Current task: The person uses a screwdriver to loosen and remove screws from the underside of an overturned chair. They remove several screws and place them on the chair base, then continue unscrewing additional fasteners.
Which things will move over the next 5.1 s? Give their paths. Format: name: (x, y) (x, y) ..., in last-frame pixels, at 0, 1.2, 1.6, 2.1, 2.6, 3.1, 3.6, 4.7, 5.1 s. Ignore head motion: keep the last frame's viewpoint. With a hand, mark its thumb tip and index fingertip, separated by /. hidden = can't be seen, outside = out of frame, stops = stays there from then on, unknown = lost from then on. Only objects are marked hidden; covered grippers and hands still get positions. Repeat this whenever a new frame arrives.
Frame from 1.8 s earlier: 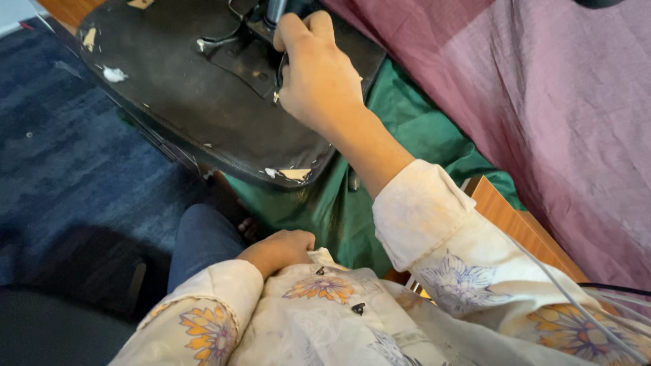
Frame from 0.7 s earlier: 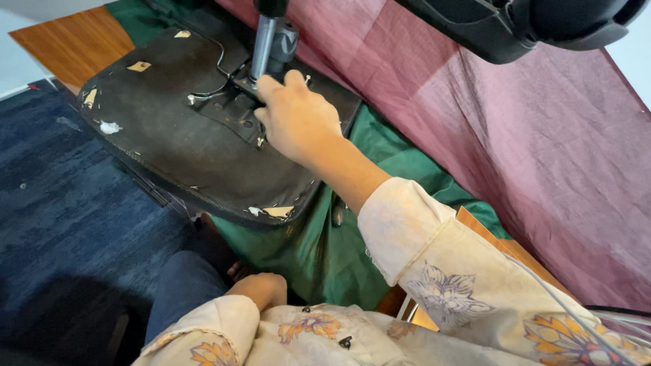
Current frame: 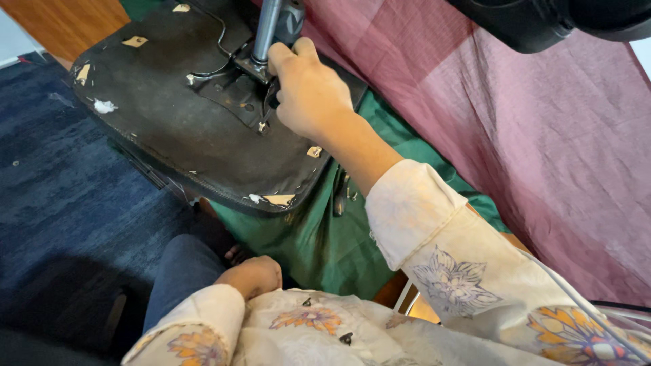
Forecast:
left hand: (271, 290)/(276, 289) (296, 291)/(281, 287) (291, 294)/(291, 283) (293, 288)/(296, 281) (291, 302)/(292, 293) (309, 280)/(302, 283) (298, 295)/(302, 288) (244, 158)/(242, 118) (242, 156)/(244, 119)
right hand: (282, 97)/(275, 69) (276, 90)/(280, 73) (280, 94)/(283, 72) (282, 92)/(286, 71) (287, 94)/(285, 73) (276, 86)/(283, 74) (285, 99)/(285, 71) (283, 76)/(295, 54) (277, 89)/(281, 61)

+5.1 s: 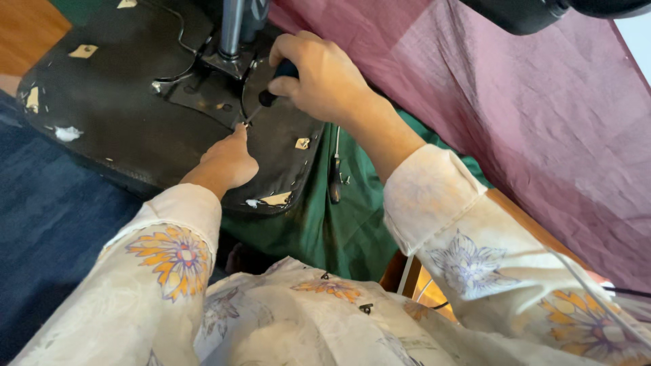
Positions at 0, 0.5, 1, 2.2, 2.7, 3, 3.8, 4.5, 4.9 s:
dark blue-handled screwdriver: (269, 96) (266, 101) (265, 99) (255, 104) (256, 101) (255, 99) (259, 100) (262, 105) (256, 107)
left hand: (242, 160)/(235, 121) (239, 157)/(238, 123) (240, 157)/(241, 125) (233, 155)/(234, 124) (228, 156)/(233, 124) (227, 156)/(233, 122) (236, 159)/(236, 129) (233, 158)/(237, 136) (233, 160)/(239, 140)
right hand: (277, 91)/(279, 61) (265, 90)/(271, 67) (261, 87)/(269, 64) (258, 101)/(257, 73) (262, 93)/(270, 69) (262, 96)/(258, 67) (267, 91)/(254, 60) (260, 87)/(267, 73) (253, 94)/(257, 74)

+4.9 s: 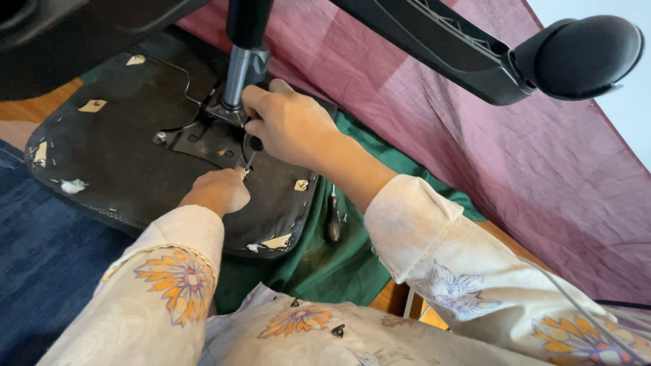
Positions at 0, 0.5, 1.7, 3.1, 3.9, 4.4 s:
dark blue-handled screwdriver: (256, 142) (258, 142) (261, 138) (266, 131) (266, 132) (263, 136)
left hand: (234, 190)/(239, 171) (235, 188)/(238, 175) (273, 138)/(256, 125) (276, 140)/(266, 115) (275, 142)/(264, 128) (269, 142)/(260, 123)
right hand: (254, 131)/(258, 113) (258, 129)/(258, 115) (259, 130)/(265, 109) (264, 130)/(265, 109) (272, 137)/(264, 114) (267, 136)/(256, 108)

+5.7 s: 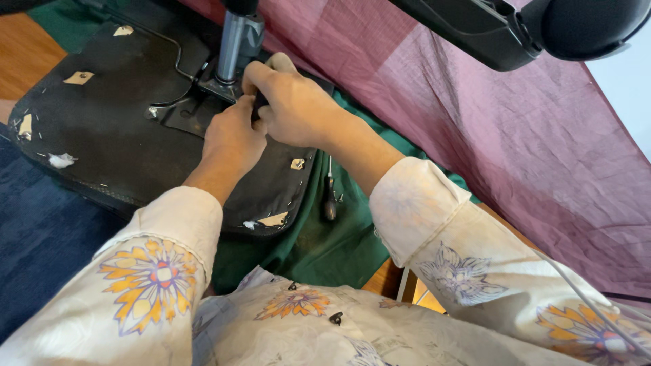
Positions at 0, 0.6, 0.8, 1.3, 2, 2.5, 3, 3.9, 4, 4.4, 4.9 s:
left hand: (264, 117)/(256, 100) (247, 179)/(235, 145) (246, 184)/(235, 147) (238, 182)/(234, 149) (234, 182)/(230, 148) (232, 183)/(229, 146) (232, 183)/(230, 147) (233, 181)/(231, 145) (233, 181)/(231, 145) (232, 181)/(230, 143) (227, 180)/(231, 144)
right hand: (265, 119)/(253, 91) (260, 112)/(250, 88) (253, 111)/(261, 90) (256, 110)/(262, 89) (266, 118)/(267, 88) (261, 122)/(260, 91) (258, 116)/(259, 90) (253, 113)/(251, 90) (254, 112)/(257, 90) (253, 109)/(257, 85) (253, 110)/(252, 82)

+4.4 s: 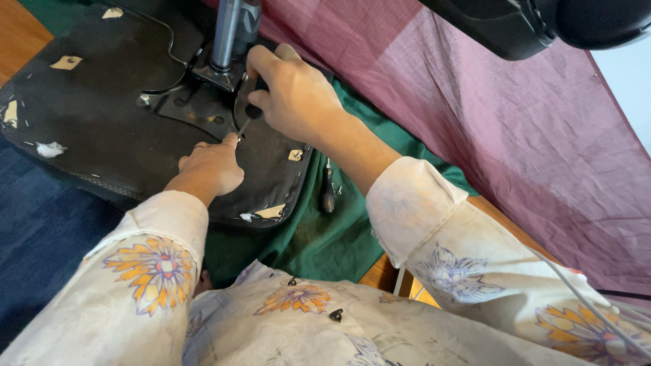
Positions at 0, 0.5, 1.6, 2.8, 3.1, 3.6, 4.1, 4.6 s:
dark blue-handled screwdriver: (254, 110) (252, 110) (253, 110) (252, 101) (266, 97) (271, 95) stops
left hand: (232, 172)/(230, 134) (227, 172)/(231, 135) (231, 173)/(232, 137) (266, 104)/(254, 82) (270, 107)/(258, 77) (277, 105)/(266, 83) (272, 103)/(264, 80) (272, 100)/(266, 81)
right hand: (255, 99)/(258, 74) (254, 100)/(253, 71) (260, 100)/(253, 74) (255, 103)/(248, 78) (264, 97)/(259, 66) (278, 99)/(270, 74) (274, 96)/(263, 67) (277, 98)/(281, 70)

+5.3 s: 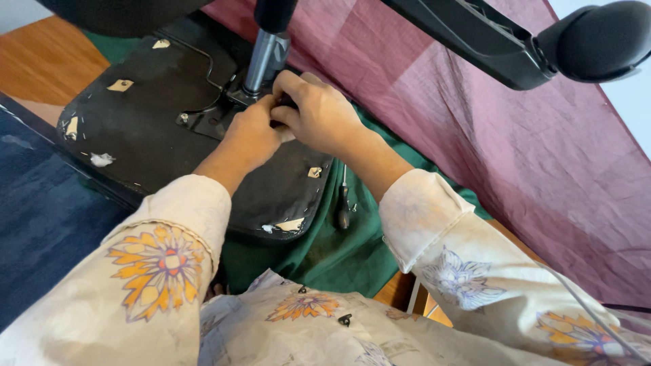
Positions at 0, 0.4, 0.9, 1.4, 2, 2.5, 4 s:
left hand: (293, 128)/(281, 104) (293, 125)/(286, 95) (292, 128)/(282, 99) (288, 129)/(280, 104) (287, 133)/(280, 116) (286, 135)/(277, 118) (282, 135)/(272, 114)
right hand: (276, 113)/(280, 95) (282, 117)/(279, 98) (284, 122)/(281, 99) (289, 121)/(284, 98) (279, 120)/(282, 100) (277, 121)/(279, 101) (273, 122)/(277, 100)

